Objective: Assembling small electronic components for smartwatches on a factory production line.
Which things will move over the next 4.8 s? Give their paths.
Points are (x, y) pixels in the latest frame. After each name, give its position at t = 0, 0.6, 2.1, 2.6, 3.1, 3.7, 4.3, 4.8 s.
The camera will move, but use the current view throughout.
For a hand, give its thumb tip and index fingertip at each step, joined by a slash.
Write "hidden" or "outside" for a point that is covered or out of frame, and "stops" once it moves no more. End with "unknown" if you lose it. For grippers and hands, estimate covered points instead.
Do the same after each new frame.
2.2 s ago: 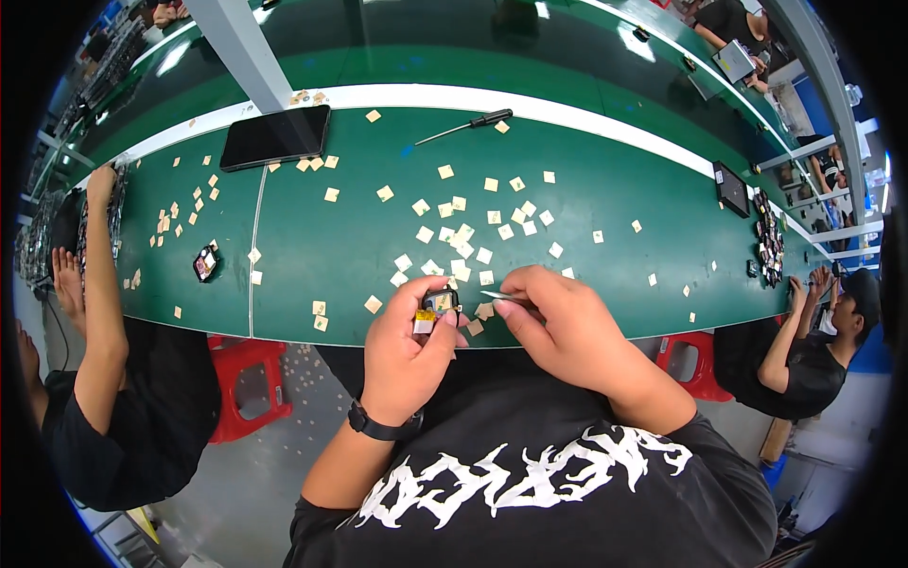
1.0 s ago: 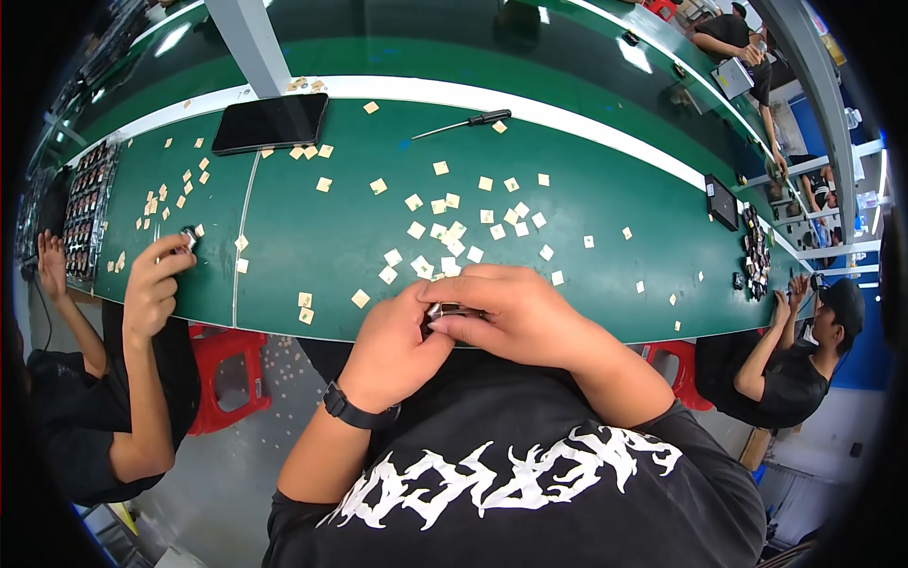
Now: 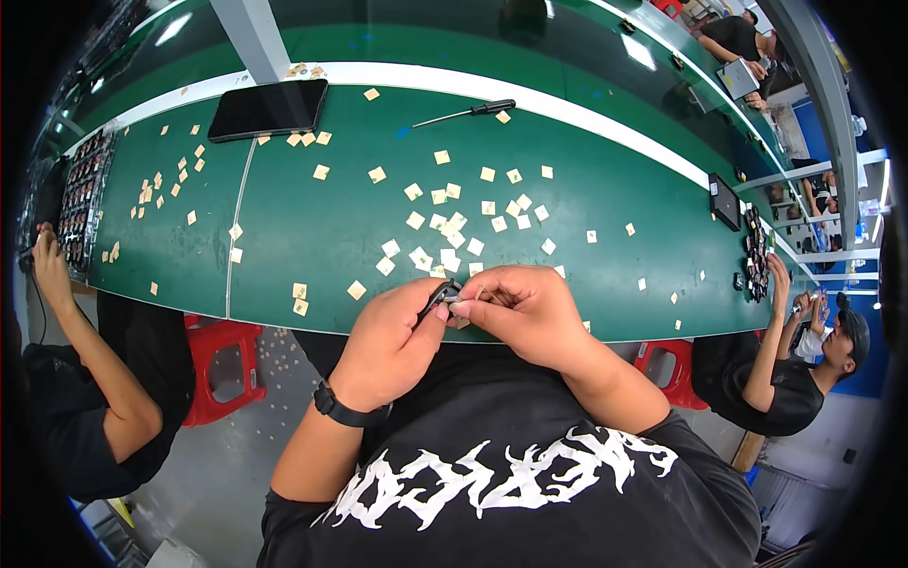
metal tweezers: (490, 300) (486, 267) (541, 314) (517, 334) (492, 355) hidden hidden hidden
black smartwatch case with circuit board: (441, 298) (438, 299) (489, 338) (470, 322) (458, 331) (180, 259) (180, 255) (179, 250)
black smartwatch case with circuit board: (738, 281) (738, 281) (738, 281) (738, 281) (738, 281) (738, 281) (734, 291) (588, 263)
left hand: (442, 308)/(456, 306) (438, 314)/(455, 304) (482, 362)/(509, 300) (465, 334)/(478, 292) (447, 344)/(476, 298) (193, 267)/(184, 250) (179, 234)/(159, 249) (552, 314)/(607, 266)
right hand: (462, 308)/(459, 304) (452, 297)/(472, 289) (506, 331)/(505, 331) (510, 331)/(502, 326) (494, 358)/(480, 328) (715, 272)/(722, 273) (728, 284)/(734, 294) (574, 295)/(575, 254)

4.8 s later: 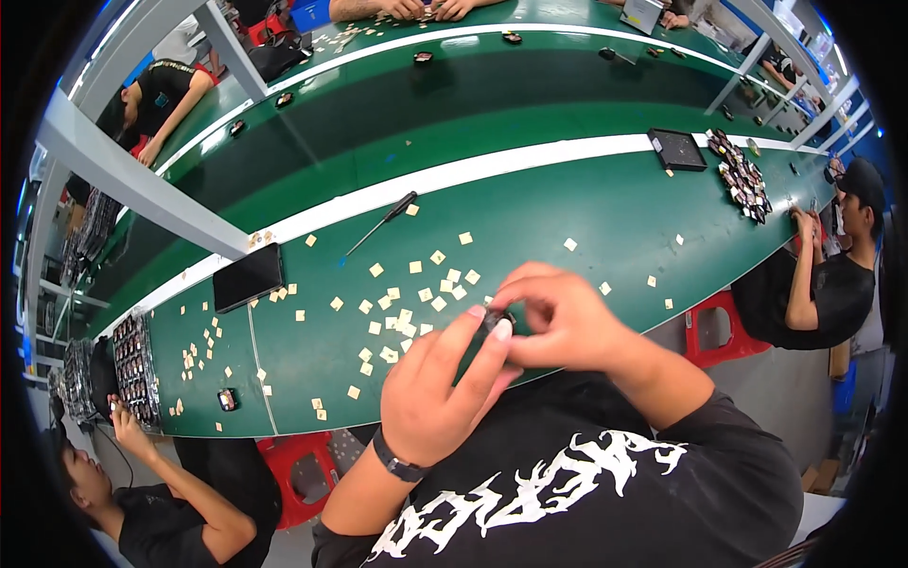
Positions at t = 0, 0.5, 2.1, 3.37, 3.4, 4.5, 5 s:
metal tweezers: hidden hidden (462, 366) (457, 348) (457, 348) (454, 344) (443, 323)
black smartwatch case with circuit board: (495, 324) (402, 353) (421, 365) (410, 368) stops
left hand: (496, 370)/(497, 327) (378, 347)/(393, 348) (429, 372)/(421, 355) (422, 367)/(418, 350) (422, 367)/(417, 350) (422, 368)/(418, 346) (419, 374)/(414, 349)
right hand: (501, 351)/(498, 311) (452, 341)/(476, 368) (477, 380)/(495, 379) (445, 363)/(441, 359) (445, 364)/(440, 358) (429, 356)/(429, 359) (430, 352)/(438, 339)

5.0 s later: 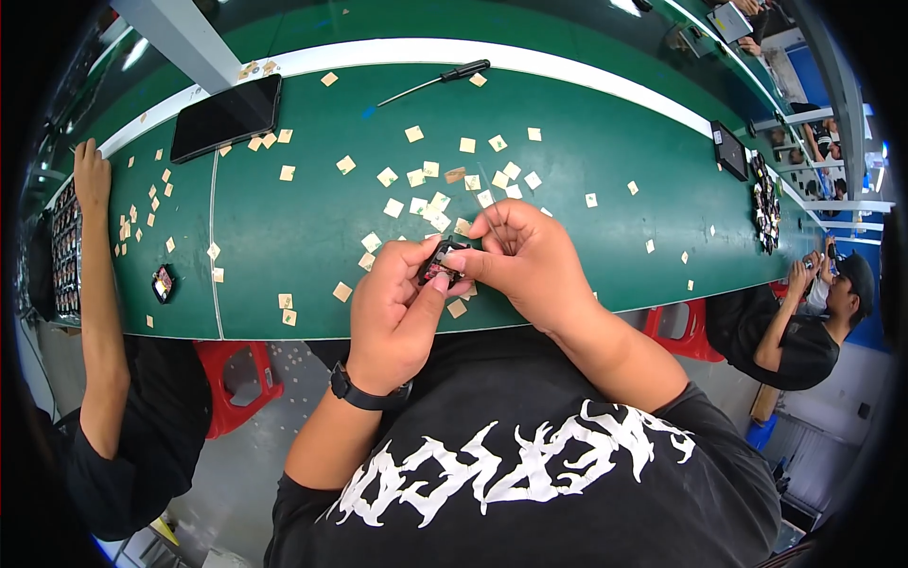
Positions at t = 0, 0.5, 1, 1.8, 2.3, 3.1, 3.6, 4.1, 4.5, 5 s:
metal tweezers: (487, 220) (488, 212) (654, 260) (661, 255) (793, 461) (752, 228) hidden hidden hidden hidden
black smartwatch case with circuit board: (445, 261) (431, 258) (487, 315) (235, 250) (162, 252) (182, 247) stops
left hand: (439, 278)/(441, 244) (425, 273)/(428, 231) (455, 347)/(497, 274) (238, 259)/(226, 236) (157, 249)/(151, 247) (268, 264)/(255, 241) (289, 255)/(282, 241) (288, 256)/(282, 241) (273, 258)/(264, 237) (275, 259)/(271, 238)
right hand: (459, 253)/(473, 238) (482, 239)/(483, 250) (673, 236)/(642, 293) (640, 250)/(638, 272) (784, 415)/(743, 422) (745, 227)/(752, 230) (746, 211)/(752, 215) (747, 215)/(751, 214) (744, 215)/(750, 215) (752, 232)/(756, 230)

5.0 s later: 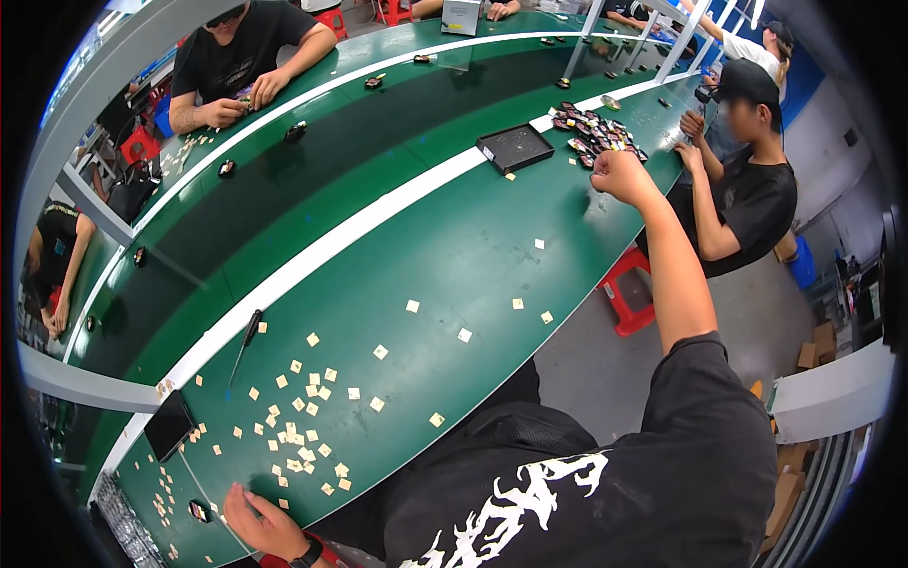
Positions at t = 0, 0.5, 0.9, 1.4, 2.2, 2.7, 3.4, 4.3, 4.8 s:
metal tweezers: hidden (463, 431) (369, 459) (367, 385) (357, 431) (352, 456) (352, 464) (353, 457) (365, 476)
black smartwatch case with circuit board: hidden (422, 421) (381, 481) (381, 494) (338, 489) (354, 482) (343, 473) (340, 483) (334, 487)
black smartwatch case with circuit board: hidden (401, 401) (345, 471) (358, 432) (344, 401) stops
left hand: (244, 499)/(235, 488) (356, 424)/(386, 392) (320, 453)/(355, 429) (340, 468)/(369, 440) (341, 497)/(304, 461) (353, 491)/(345, 465) (336, 484)/(330, 458) (332, 490)/(331, 465) (332, 489)/(327, 473)
right hand: (598, 181)/(602, 174) (460, 424)/(432, 418) (378, 478)/(345, 461) (350, 418)/(346, 410) (344, 481)/(360, 478) (355, 469)/(372, 458) (366, 465)/(368, 459) (369, 482)/(362, 465) (361, 491)/(345, 478)

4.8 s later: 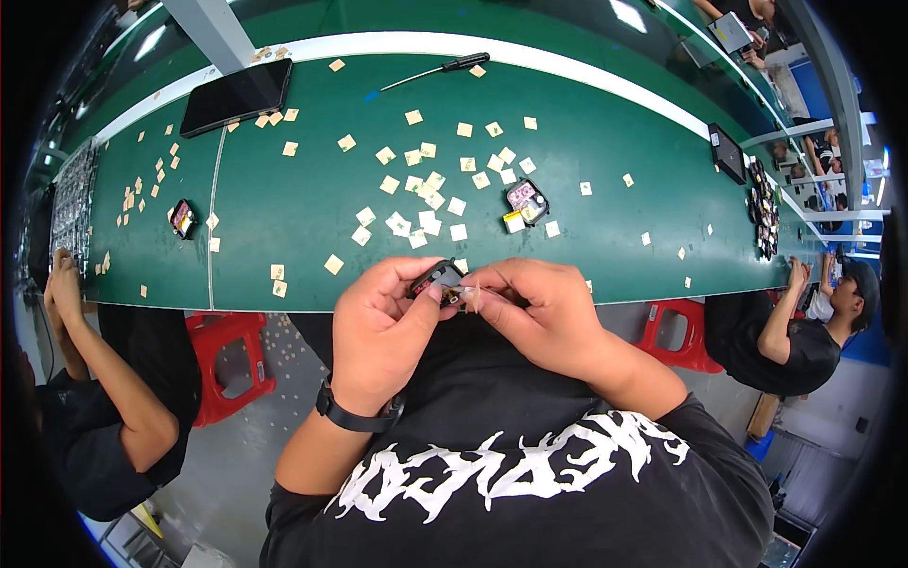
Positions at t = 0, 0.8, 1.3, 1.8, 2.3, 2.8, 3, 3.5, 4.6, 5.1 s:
metal tweezers: (499, 294) (500, 283) (503, 238) (510, 263) (460, 320) (451, 325) (450, 324) (459, 322) (534, 230) (500, 227)
black smartwatch case with circuit board: (440, 284) (422, 262) (419, 251) (418, 246) (433, 261) (419, 268) (417, 271) (404, 252) (132, 206) (132, 206)
black smartwatch case with circuit board: (525, 203) (525, 203) (525, 203) (525, 203) (525, 203) (525, 203) (525, 203) (525, 203) (503, 227) (469, 252)
left hand: (435, 285)/(444, 262) (447, 286)/(452, 258) (443, 292)/(449, 263) (439, 284)/(446, 255) (444, 294)/(459, 251) (440, 294)/(462, 256) (444, 293)/(465, 256) (413, 278)/(427, 235) (297, 216)/(290, 190) (467, 263)/(476, 223)
right hand: (474, 308)/(468, 282) (474, 287)/(467, 270) (453, 271)/(473, 259) (473, 289)/(480, 270) (485, 304)/(468, 289) (479, 306)/(471, 294) (482, 309)/(474, 297) (483, 301)/(477, 281) (510, 243)/(525, 218) (511, 252)/(515, 242)

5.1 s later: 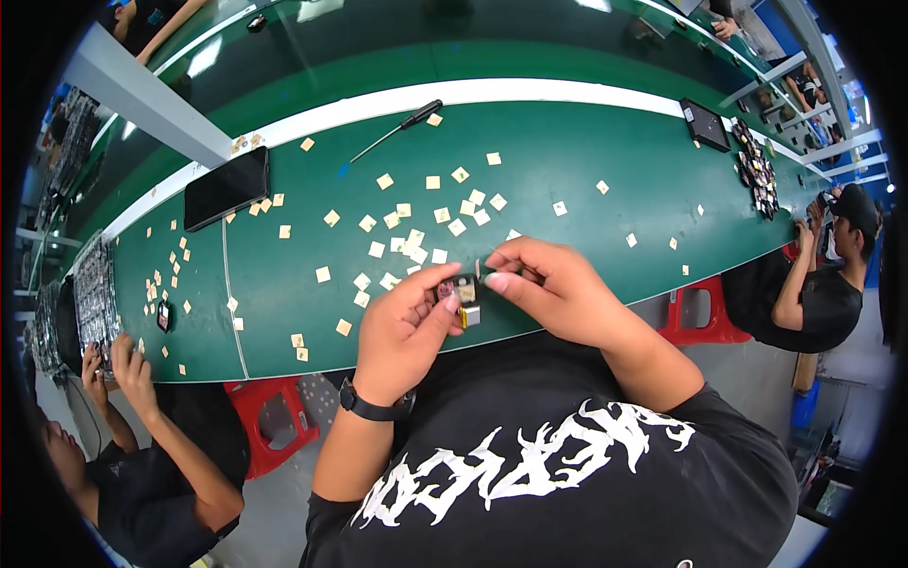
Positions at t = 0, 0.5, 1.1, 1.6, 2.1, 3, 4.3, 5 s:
metal tweezers: (480, 268) (505, 286) (476, 284) (489, 277) (482, 278) (477, 283) (488, 277) hidden
black smartwatch case with circuit board: (457, 295) (450, 283) (450, 286) (443, 277) (444, 281) (448, 277) (448, 313) (456, 375)
left hand: (457, 305)/(459, 266) (447, 295)/(445, 260) (449, 295)/(442, 271) (446, 287)/(438, 266) (444, 288)/(437, 270) (445, 289)/(445, 272) (451, 327)/(450, 296) (443, 393)/(460, 350)
right hand: (492, 290)/(496, 278) (492, 293)/(523, 299) (493, 297)/(503, 294) (483, 293)/(487, 290) (472, 289)/(478, 289) (481, 287)/(477, 276) (458, 308)/(474, 319) (494, 376)/(537, 351)

